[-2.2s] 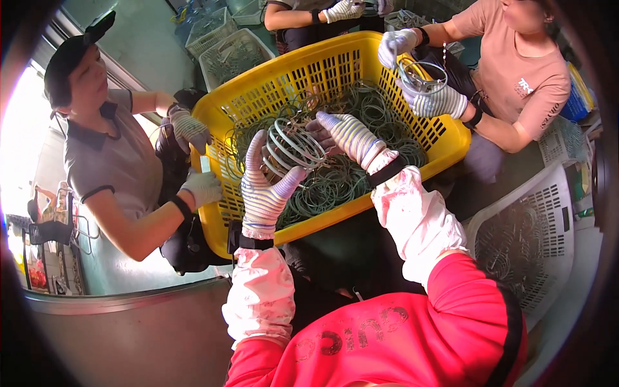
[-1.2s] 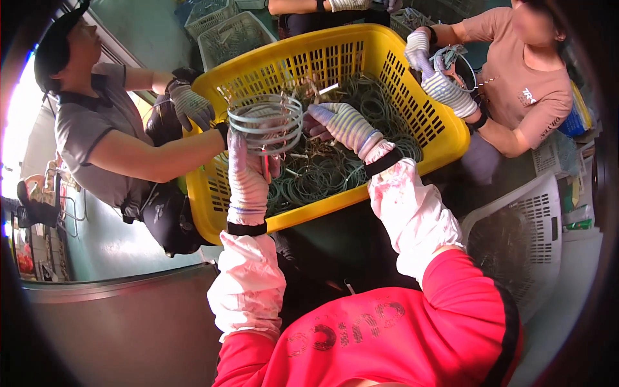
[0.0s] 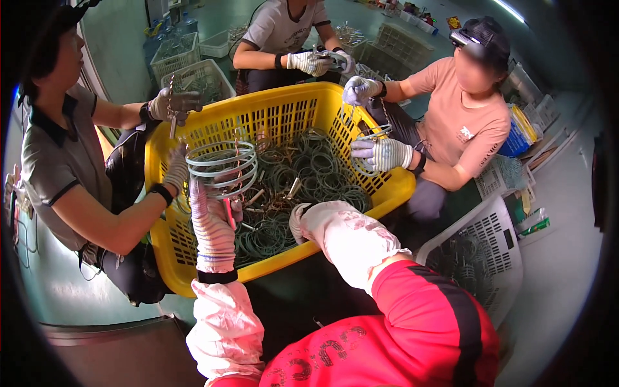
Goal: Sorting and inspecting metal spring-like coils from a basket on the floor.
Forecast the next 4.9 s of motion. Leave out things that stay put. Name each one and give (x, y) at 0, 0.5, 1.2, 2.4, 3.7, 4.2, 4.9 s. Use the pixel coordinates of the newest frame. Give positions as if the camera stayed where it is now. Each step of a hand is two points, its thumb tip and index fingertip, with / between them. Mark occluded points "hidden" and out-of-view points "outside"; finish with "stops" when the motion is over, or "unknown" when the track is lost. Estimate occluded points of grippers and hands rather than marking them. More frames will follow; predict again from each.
wire rack stacked with metal rings: (222, 167) (227, 172) (249, 178) (271, 187) (265, 180) (251, 178) (225, 162)
single grey metal ring: hidden (280, 183) (307, 149) (286, 162) hidden hidden hidden
left hand: (191, 178)/(222, 168) (202, 183)/(214, 170) (248, 187)/(216, 161) (285, 211)/(254, 172) (264, 189)/(235, 163) (216, 179)/(249, 176) (195, 175)/(236, 166)
right hand: (308, 236)/(305, 231) (287, 169)/(286, 165) (298, 147)/(290, 151) (282, 165)/(281, 170) (306, 144)/(293, 154) (276, 169)/(268, 166) (252, 212)/(256, 217)

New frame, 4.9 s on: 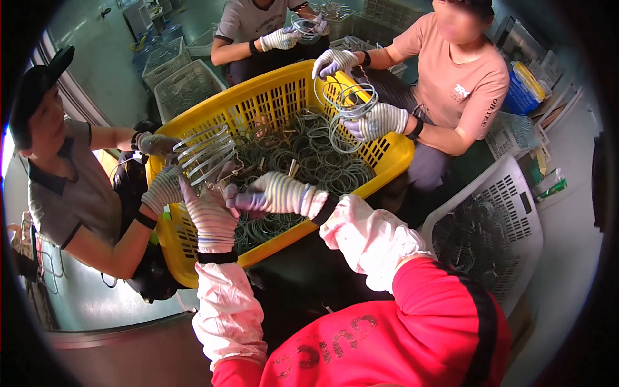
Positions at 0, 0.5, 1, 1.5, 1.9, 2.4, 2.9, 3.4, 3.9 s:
wire rack stacked with metal rings: (207, 158) (213, 168) (212, 173) (212, 173) (210, 176) (214, 169) (254, 160) (493, 132) (479, 227)
left hand: (181, 175)/(219, 160) (188, 182)/(232, 166) (194, 187)/(228, 170) (194, 186)/(235, 168) (194, 187)/(234, 169) (179, 193)/(216, 167) (245, 234)/(212, 174) (278, 225)/(271, 208) (306, 234)/(297, 212)
right hand: (239, 201)/(247, 205) (249, 188)/(245, 158) (246, 196)/(242, 159) (247, 196)/(241, 154) (247, 197)/(240, 159) (244, 202)/(247, 191) (247, 206)/(240, 183) (454, 146)/(447, 144) (455, 231)/(456, 233)

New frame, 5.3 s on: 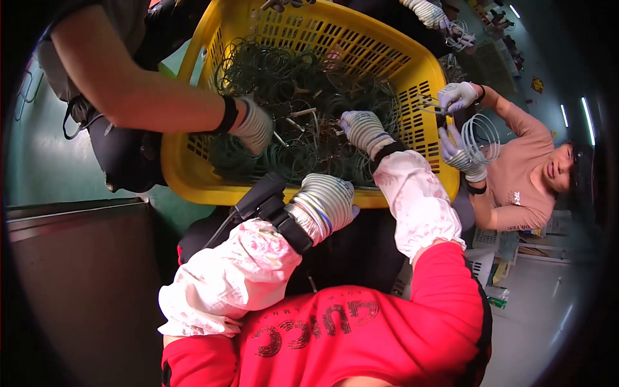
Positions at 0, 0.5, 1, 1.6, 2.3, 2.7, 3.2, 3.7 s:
copper wire rack with flat handle: (332, 130) (382, 121) (356, 127) (338, 134) (342, 128) (360, 141) (338, 126) (354, 129)
left hand: (357, 208)/(336, 195) (353, 183)/(337, 149) (349, 104)/(342, 80) (319, 78)/(327, 90) (333, 90)/(341, 102) (379, 167)/(383, 127) (340, 136)/(342, 91) (371, 142)/(313, 49)
right hand: (342, 126)/(344, 124) (402, 101)/(406, 105) (379, 98)/(364, 99) (346, 121)/(334, 127) (350, 113)/(340, 117) (362, 106)/(353, 113) (340, 119)/(341, 111) (360, 104)/(351, 93)

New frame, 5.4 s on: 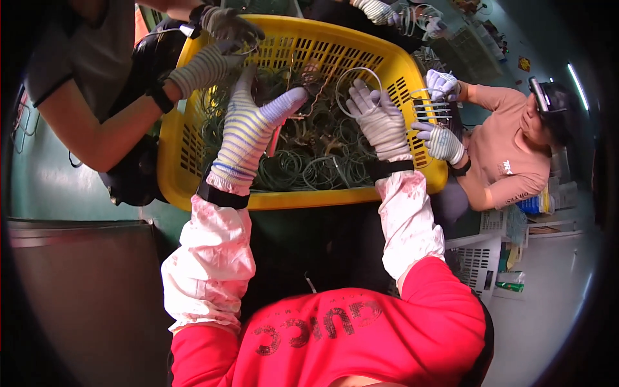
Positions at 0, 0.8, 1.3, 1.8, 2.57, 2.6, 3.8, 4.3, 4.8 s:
copper wire rack with flat handle: (290, 114) (307, 129) (294, 131) (283, 135) (293, 127) (291, 126) (307, 140) (313, 156) (301, 136)
single grey metal ring: (359, 92) (314, 112) (306, 92) (284, 112) (290, 121) (288, 119) (304, 133) (319, 160) (301, 127)
left hand: (304, 93)/(274, 65) (327, 139)/(310, 82) (282, 86)/(287, 81) (240, 77)/(270, 92) (267, 100)/(285, 101) (263, 100)/(283, 101) (278, 101)/(294, 97) (309, 122)/(330, 107) (311, 110)/(306, 91)
right hand: (387, 93)/(375, 95) (326, 131)/(317, 131) (311, 156)/(336, 85) (300, 160)/(310, 108) (301, 150)/(314, 101) (299, 152)/(311, 101) (338, 105)/(325, 100) (328, 103)/(313, 97) (315, 96)/(297, 102)

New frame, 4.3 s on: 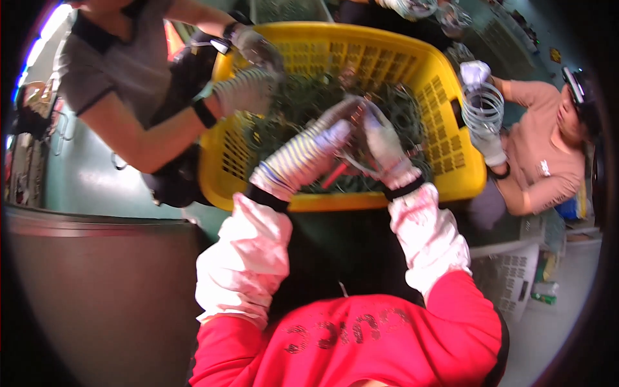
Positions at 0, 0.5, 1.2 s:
copper wire rack with flat handle: (350, 157) (339, 138) (329, 121)
single grey metal ring: (356, 161) (338, 129) (320, 114)
left hand: (341, 122)/(364, 108) (343, 111)/(340, 94) (332, 91)/(303, 70)
right hand: (363, 105)/(349, 100) (351, 100)/(335, 106) (390, 98)/(387, 93)

